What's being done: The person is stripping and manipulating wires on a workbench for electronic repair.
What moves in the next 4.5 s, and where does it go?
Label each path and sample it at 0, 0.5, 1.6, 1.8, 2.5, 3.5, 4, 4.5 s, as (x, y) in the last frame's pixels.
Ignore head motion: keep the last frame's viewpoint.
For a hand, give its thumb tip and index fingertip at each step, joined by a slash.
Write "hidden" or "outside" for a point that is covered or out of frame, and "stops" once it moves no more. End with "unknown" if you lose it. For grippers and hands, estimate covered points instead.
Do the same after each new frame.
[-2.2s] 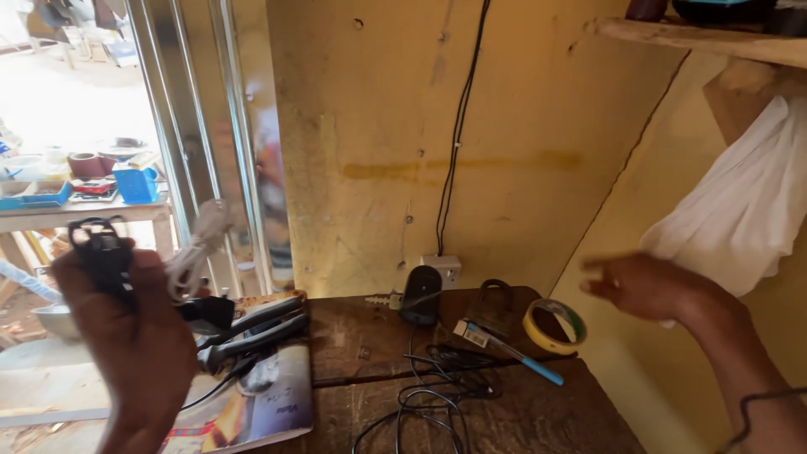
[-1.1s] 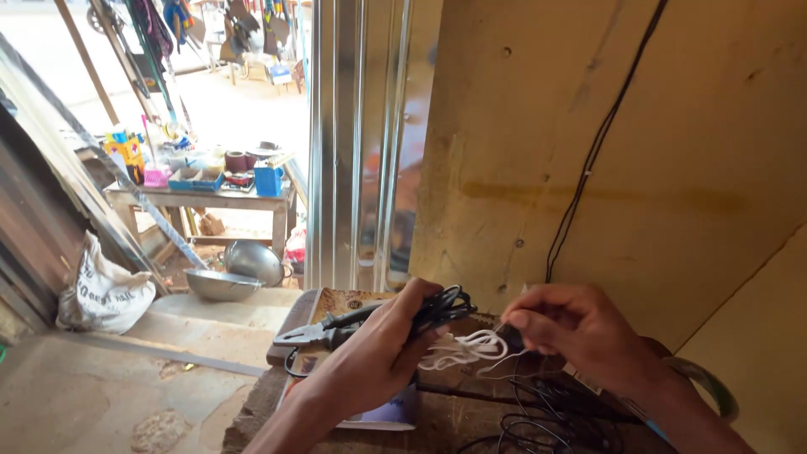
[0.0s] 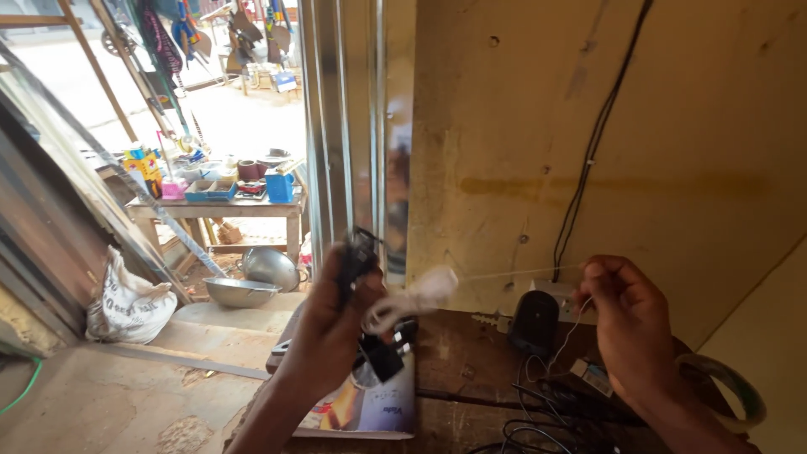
black bundled cord with plug: (358, 262) (289, 244) (433, 319) (415, 313) (401, 292) (358, 276) (315, 259) (394, 294)
white bundled USB cable: (410, 300) (346, 257) (475, 356) (466, 345) (438, 318) (399, 306) (370, 269) (451, 325)
thin white string: (576, 296) (632, 287) (510, 327) (468, 391) (485, 354) (585, 308) (517, 340) (471, 382)
left hand: (367, 284)/(366, 256) (313, 254)/(311, 246) (438, 341)/(433, 304) (435, 332)/(429, 306) (411, 313)/(409, 294) (372, 292)/(372, 281) (335, 262)/(331, 259) (415, 310)/(412, 296)
right hand: (590, 273)/(578, 274) (669, 260)/(660, 254) (542, 310)/(531, 316) (521, 344)/(504, 312) (522, 349)/(510, 360) (654, 260)/(646, 259) (566, 284)/(567, 275) (486, 388)/(470, 365)

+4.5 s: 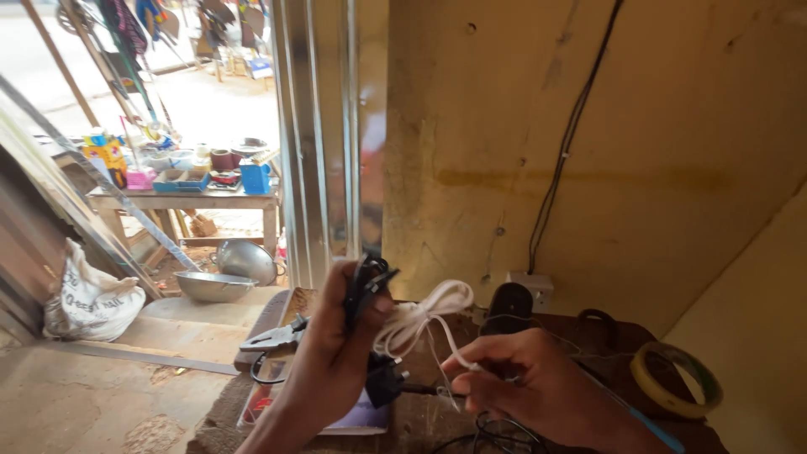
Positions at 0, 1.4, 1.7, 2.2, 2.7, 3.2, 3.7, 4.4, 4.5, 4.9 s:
black bundled cord with plug: (364, 285) (416, 326) (281, 253) (377, 298) (323, 257) (351, 280) (417, 334) (386, 304) (385, 297) (347, 262)
white bundled USB cable: (422, 315) (451, 369) (347, 260) (425, 326) (375, 297) (404, 319) (459, 378) (427, 340) (423, 326) (401, 291)
thin white string: (444, 372) (491, 339) (527, 323) (541, 293) (537, 283) (455, 371) (476, 351) (519, 331) (523, 317) (545, 308)
left hand: (386, 301)/(383, 287) (419, 347)/(428, 313) (313, 262)/(312, 251) (382, 319)/(386, 290) (336, 282)/(335, 257) (368, 304)/(370, 280) (433, 353)/(443, 315) (394, 326)/(401, 300) (396, 321)/(399, 300) (360, 286)/(363, 275)
right hand: (458, 377)/(444, 356) (505, 333)/(494, 320) (544, 288)/(532, 283) (583, 252)/(574, 253) (550, 266)/(543, 263) (483, 323)/(470, 303) (489, 345)/(478, 341) (537, 286)/(525, 289) (548, 276)/(535, 279) (565, 268)/(554, 271)

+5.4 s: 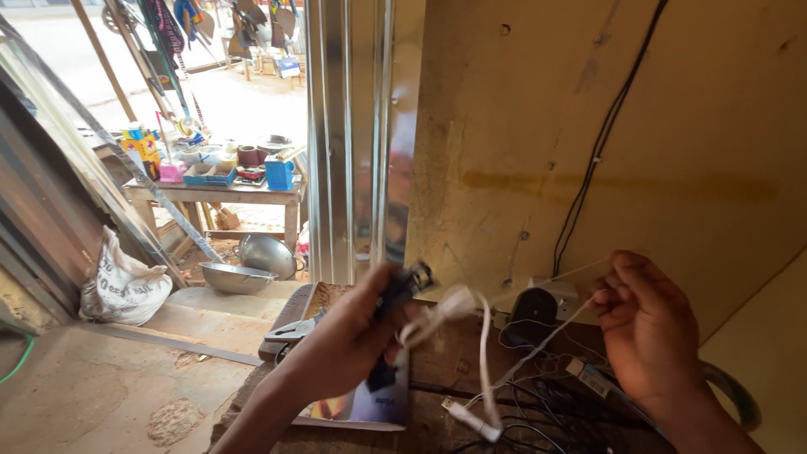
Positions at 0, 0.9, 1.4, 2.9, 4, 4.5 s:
black bundled cord with plug: (401, 290) (331, 242) (387, 271) (349, 257) (317, 256) (312, 251)
white bundled USB cable: (439, 315) (387, 252) (442, 298) (409, 250) (376, 239) (369, 236)
thin white string: (580, 306) (506, 349) (479, 362) (456, 408) (490, 334) (477, 372)
left hand: (412, 314)/(414, 300) (351, 268)/(360, 249) (404, 293)/(407, 276) (375, 268)/(368, 267) (344, 254)/(337, 252) (338, 251)/(333, 254)
right hand: (624, 263)/(613, 264) (566, 290)/(571, 261) (516, 359)/(501, 359) (528, 349)/(513, 337) (572, 296)/(577, 282) (582, 308)/(569, 280)

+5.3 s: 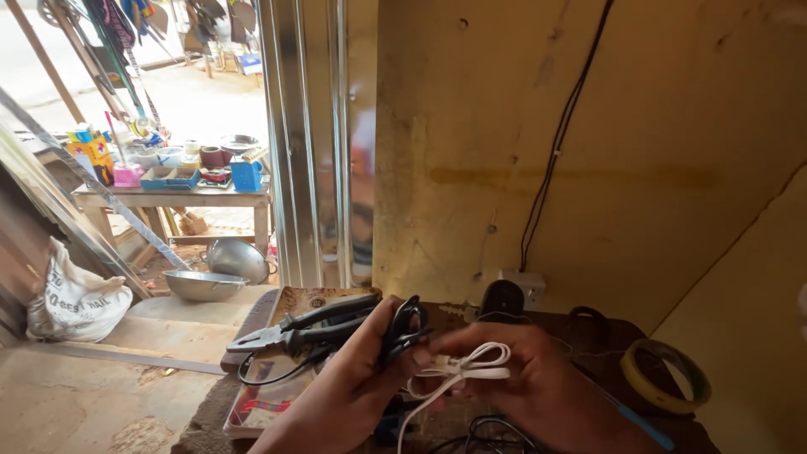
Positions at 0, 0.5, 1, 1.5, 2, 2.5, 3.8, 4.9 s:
black bundled cord with plug: (403, 330) (394, 318) (372, 298) (346, 272) (328, 262) (321, 263) (218, 250) (410, 334)
white bundled USB cable: (460, 367) (438, 338) (418, 319) (404, 299) (381, 280) (362, 271) (293, 247) (460, 358)
thin white string: (473, 350) (494, 337) (539, 290) (556, 277) (568, 272) (586, 265) (462, 353) (498, 380)
left hand: (420, 352)/(427, 307) (404, 342)/(405, 306) (392, 316)/(390, 297) (363, 297)/(364, 279) (352, 277)/(347, 277) (330, 271)/(323, 260) (245, 246)/(250, 249) (416, 367)/(412, 291)
right hand: (463, 373)/(443, 343) (522, 313)/(505, 318) (591, 254)/(568, 261) (616, 243)/(589, 249) (641, 246)/(620, 249) (658, 246)/(633, 232) (522, 300)/(531, 289) (495, 338)/(493, 336)

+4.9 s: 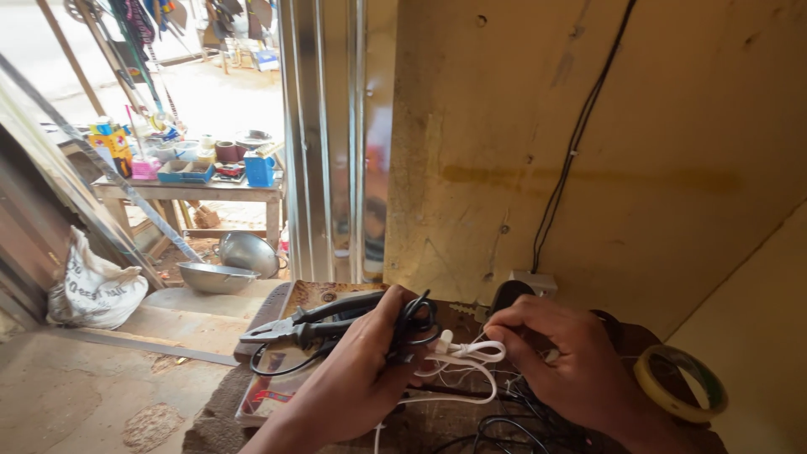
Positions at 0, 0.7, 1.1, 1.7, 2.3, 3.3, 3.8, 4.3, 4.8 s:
black bundled cord with plug: (411, 327) (434, 324) (425, 324) (447, 323) (451, 335) (450, 353) stops
white bundled USB cable: (460, 352) (456, 336) (466, 331) (508, 297) (490, 321) (435, 284) (434, 288) (436, 303) (380, 260)
thin white string: (498, 375) (488, 317) (493, 336) (500, 365) hidden (481, 316) (522, 312) (536, 317) (488, 333)
left hand: (416, 359)/(414, 283) (430, 363)/(416, 326) (428, 350)/(419, 314) (443, 348)/(419, 303) (462, 353)/(445, 312) (416, 283)/(434, 277) (418, 281)/(406, 299) (417, 292)/(415, 296) (364, 250)/(370, 277)
right hand: (496, 333)/(494, 331) (521, 305)/(502, 304) (507, 339)/(493, 335) (562, 279)/(551, 282) (546, 299)/(531, 303) (511, 299)/(503, 307) (560, 280)/(548, 289) (567, 269)/(553, 273) (510, 302)/(509, 279)

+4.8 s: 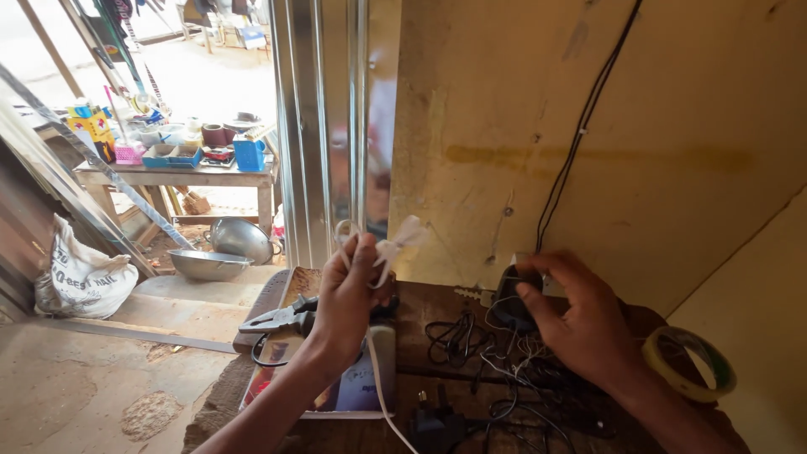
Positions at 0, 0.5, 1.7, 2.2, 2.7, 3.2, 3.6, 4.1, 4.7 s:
white bundled USB cable: (386, 248) (463, 317) (450, 298) (484, 305) (445, 286) (421, 279) (422, 286) (412, 255) (453, 296)
thin white string: (498, 322) (473, 339) hidden (484, 356) (486, 306) (493, 346) (506, 336) (490, 332) (519, 308)
left hand: (369, 238)/(375, 266) (443, 295)/(441, 312) (442, 286)/(462, 303) (463, 321)/(471, 310) (440, 298)/(440, 289) (404, 267)/(420, 284) (410, 279)/(414, 286) (401, 263)/(412, 270) (447, 317)/(448, 307)
right hand: (520, 289)/(518, 266) (486, 329)/(476, 323) (482, 330)/(470, 289) (488, 321)/(478, 320) (505, 319)/(502, 316) (510, 320)/(506, 307) (518, 304)/(520, 295) (551, 303)/(538, 297) (609, 253)/(602, 257)

